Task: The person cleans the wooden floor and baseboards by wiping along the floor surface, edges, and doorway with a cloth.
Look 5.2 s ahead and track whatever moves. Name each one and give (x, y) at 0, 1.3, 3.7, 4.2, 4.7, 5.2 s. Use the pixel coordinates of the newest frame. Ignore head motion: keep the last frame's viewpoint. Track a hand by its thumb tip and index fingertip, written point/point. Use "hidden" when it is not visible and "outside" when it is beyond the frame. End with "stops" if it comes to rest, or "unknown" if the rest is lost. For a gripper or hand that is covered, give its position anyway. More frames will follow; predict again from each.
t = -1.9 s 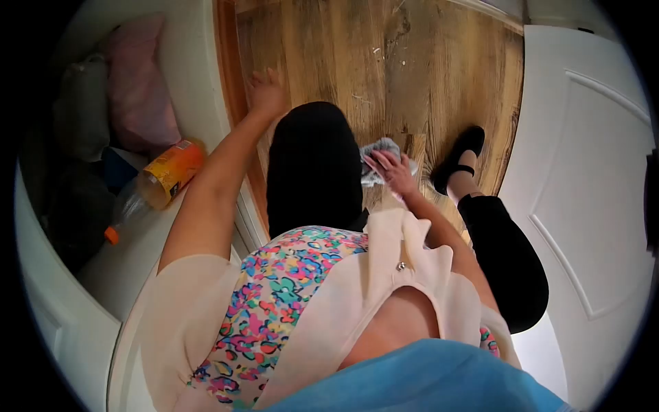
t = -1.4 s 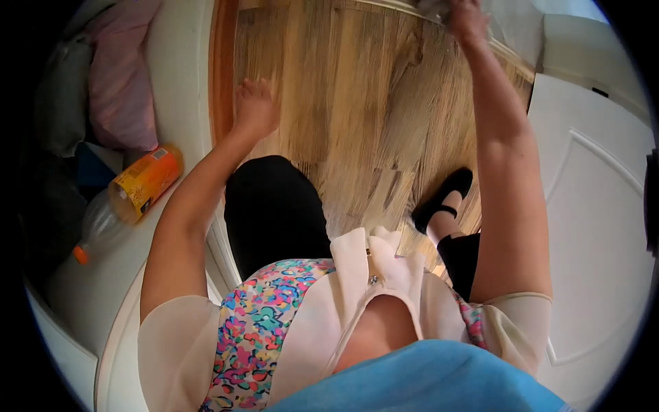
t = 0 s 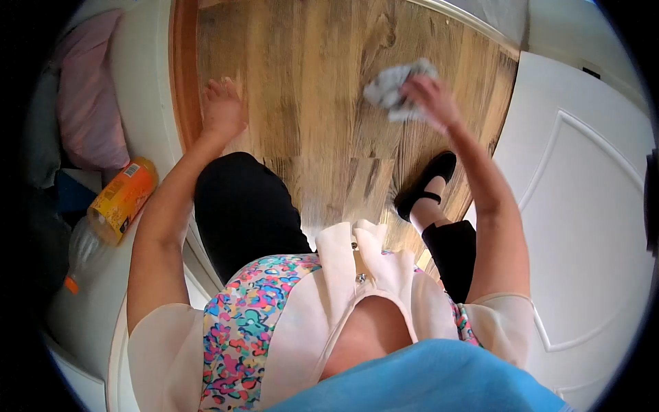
grey cleaning cloth: (399, 90) hidden hidden outside (214, 101) (229, 1)
left hand: (237, 119)/(225, 79) (271, 84)/(276, 55) unknown
right hand: (416, 99)/(404, 87) (460, 146)/(464, 144) unknown

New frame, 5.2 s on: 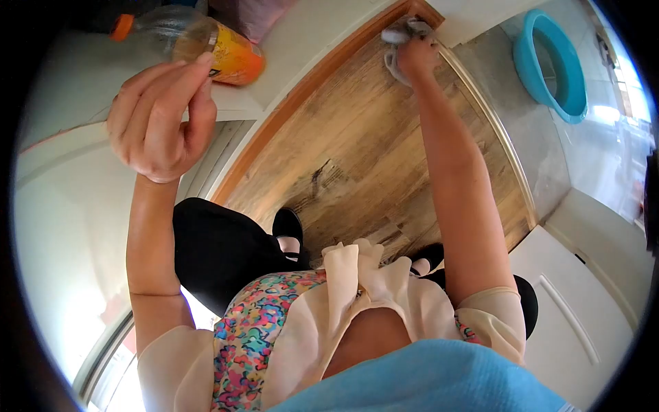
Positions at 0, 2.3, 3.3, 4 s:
grey cleaning cloth: (403, 45) (292, 145) (189, 260) (266, 150)
left hand: (199, 71)/(207, 59) (212, 136)/(217, 110) (175, 266)/(176, 259) (236, 131)/(252, 126)
right hand: (397, 51)/(402, 35) (287, 135)/(287, 121) (298, 152)/(303, 145) (478, 165)/(472, 154)

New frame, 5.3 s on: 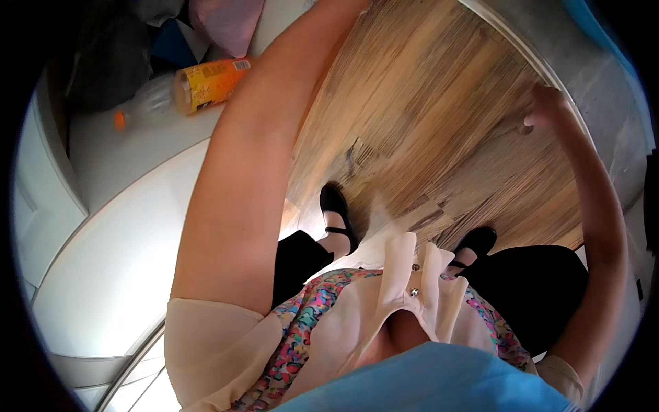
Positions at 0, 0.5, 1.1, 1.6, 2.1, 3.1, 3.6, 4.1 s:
grey cleaning cloth: hidden (329, 69) (299, 150) (285, 95) (266, 10) (354, 3) (350, 6) outside
left hand: outside (326, 95)/(311, 73) (283, 156)/(290, 148) unknown

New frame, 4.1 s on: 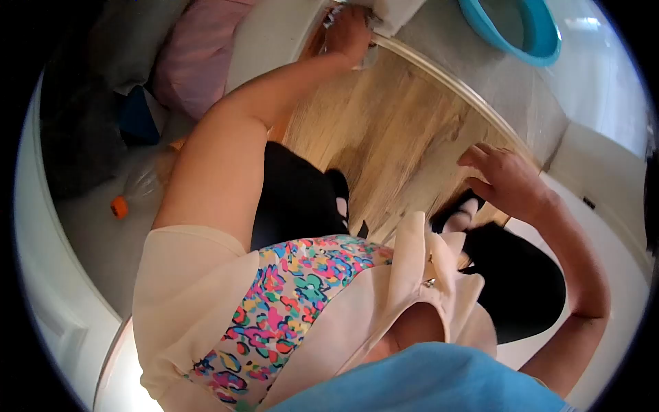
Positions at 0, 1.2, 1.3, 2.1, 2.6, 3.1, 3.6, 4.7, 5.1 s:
grey cleaning cloth: (348, 33) (332, 59) (330, 64) (328, 66) (323, 64) (326, 55) (328, 54) (332, 56) (324, 52)
left hand: (362, 27)/(363, 10) (310, 44)/(303, 30) (305, 35)/(303, 31) (312, 39)/(293, 30) (314, 28)/(293, 8) outside (320, 7)/outside (331, 10)/(314, 0) (357, 30)/(342, 11)
right hand: (478, 179)/(471, 162) (482, 100)/(477, 94) (479, 99)/(475, 94) (495, 122)/(490, 118) (498, 124)/(496, 120) (506, 140)/(502, 135) (495, 135)/(492, 128) (498, 143)/(495, 136) (493, 136)/(490, 130)

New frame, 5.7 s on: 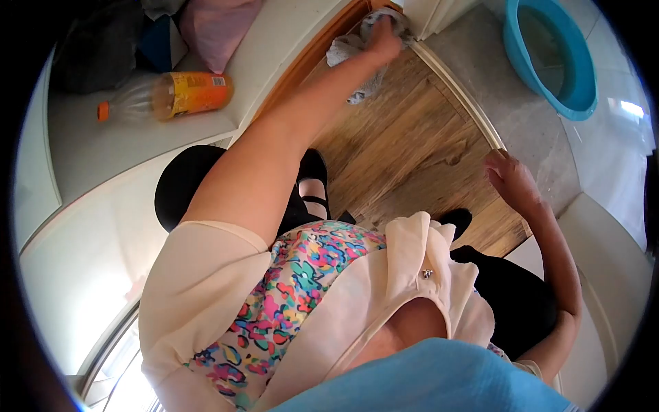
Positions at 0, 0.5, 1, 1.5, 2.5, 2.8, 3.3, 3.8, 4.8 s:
grey cleaning cloth: (362, 51) (371, 48) (370, 56) (365, 52) (366, 61) (367, 66) (369, 52) (367, 63) (367, 66)
left hand: (397, 36)/(389, 20) (383, 19)/(373, 5) outside (400, 35)/(394, 17) (385, 35)/(381, 23) (374, 2)/(377, 5) (379, 34)/(378, 33) (385, 26)/(374, 17) (368, 41)/(363, 30)
right hand: (493, 174)/(490, 165) (497, 175)/(493, 168) (500, 184)/(496, 177) stops

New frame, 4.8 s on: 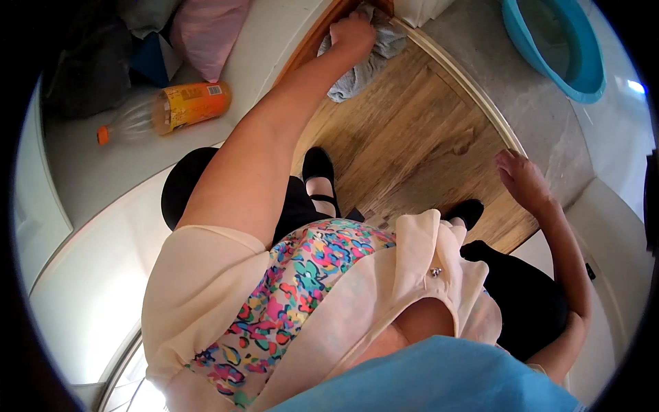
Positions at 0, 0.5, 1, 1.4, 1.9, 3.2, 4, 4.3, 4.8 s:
grey cleaning cloth: (364, 59) (359, 61) (361, 59) (406, 100) (391, 91) (380, 85) stops
left hand: (362, 34)/(356, 23) (372, 27)/(366, 21) (383, 8)/(382, 17) (489, 136)/(487, 148) (353, 30)/(350, 32) (378, 14)/(367, 12) (372, 29)/(363, 15) (373, 25)/(368, 13) (378, 37)/(377, 23)

